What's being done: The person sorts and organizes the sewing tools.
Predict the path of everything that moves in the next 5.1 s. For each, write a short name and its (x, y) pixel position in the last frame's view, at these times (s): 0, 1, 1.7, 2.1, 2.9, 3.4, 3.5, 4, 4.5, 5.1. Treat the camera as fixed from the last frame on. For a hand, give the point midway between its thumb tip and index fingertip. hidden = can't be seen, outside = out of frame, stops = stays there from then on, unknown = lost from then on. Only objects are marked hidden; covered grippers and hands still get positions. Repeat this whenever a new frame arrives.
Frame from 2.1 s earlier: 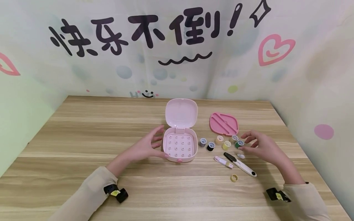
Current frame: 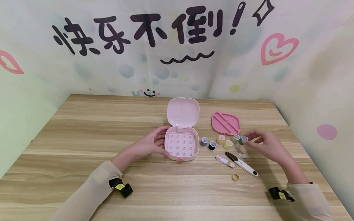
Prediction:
green thread spool: (243, 140) (240, 135) (229, 132) (219, 131) (202, 129) (196, 129) (195, 130) (192, 133) stops
right hand: (243, 140) (239, 135) (229, 133) (220, 131) (203, 129) (196, 129) (195, 129) (192, 133) stops

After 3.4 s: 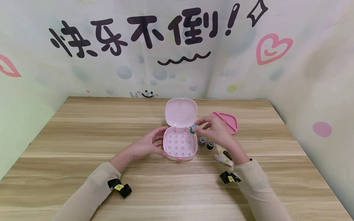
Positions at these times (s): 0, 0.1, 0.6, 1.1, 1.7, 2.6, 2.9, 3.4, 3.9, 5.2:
green thread spool: (194, 129) (193, 130) (190, 133) (190, 134) stops
right hand: (194, 129) (193, 129) (190, 132) (188, 133) (188, 133) (189, 135) (189, 135) (189, 135) (192, 131) (216, 127)

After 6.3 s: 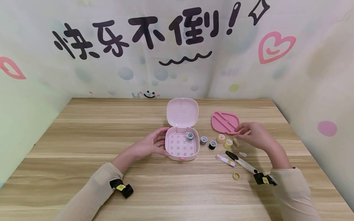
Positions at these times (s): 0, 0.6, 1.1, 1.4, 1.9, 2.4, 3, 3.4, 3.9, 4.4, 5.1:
beige thread spool: (237, 142) (238, 142) (237, 142) (237, 139) (237, 136) (239, 131) (235, 124) (229, 123) (219, 124) (208, 125) (193, 128)
right hand: (234, 135) (234, 141) (235, 142) (236, 140) (236, 136) (237, 131) (234, 124) (227, 123) (219, 124) (207, 125) (192, 128)

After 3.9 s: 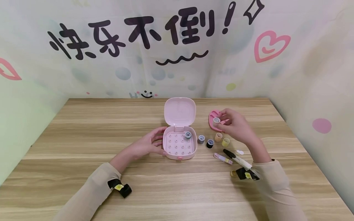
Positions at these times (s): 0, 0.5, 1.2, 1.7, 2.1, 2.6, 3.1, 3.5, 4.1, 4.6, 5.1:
beige thread spool: (216, 122) (205, 124) (190, 127) (183, 130) (182, 133) stops
right hand: (216, 122) (204, 124) (189, 127) (183, 130) (182, 133) (182, 134) (182, 134) (183, 134) (184, 135) (189, 133) (193, 131)

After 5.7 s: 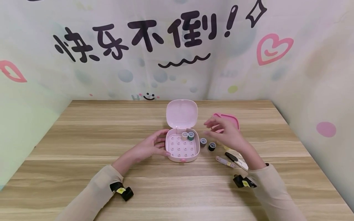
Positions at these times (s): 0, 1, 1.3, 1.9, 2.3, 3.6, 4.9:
yellow thread spool: (227, 147) (227, 147) (227, 147) (228, 145) (229, 144) (217, 133) (189, 130)
right hand: (204, 129) (228, 136) (228, 139) (227, 144) (228, 144) (218, 133) (189, 130)

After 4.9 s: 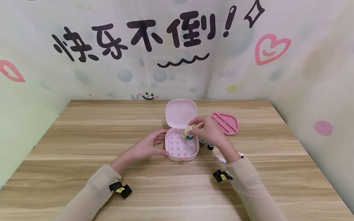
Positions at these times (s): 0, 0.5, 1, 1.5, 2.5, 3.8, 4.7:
yellow thread spool: (188, 130) (182, 130) (177, 132) (178, 134) stops
right hand: (188, 129) (182, 131) (177, 132) (177, 134) (178, 134) (191, 130) (213, 132)

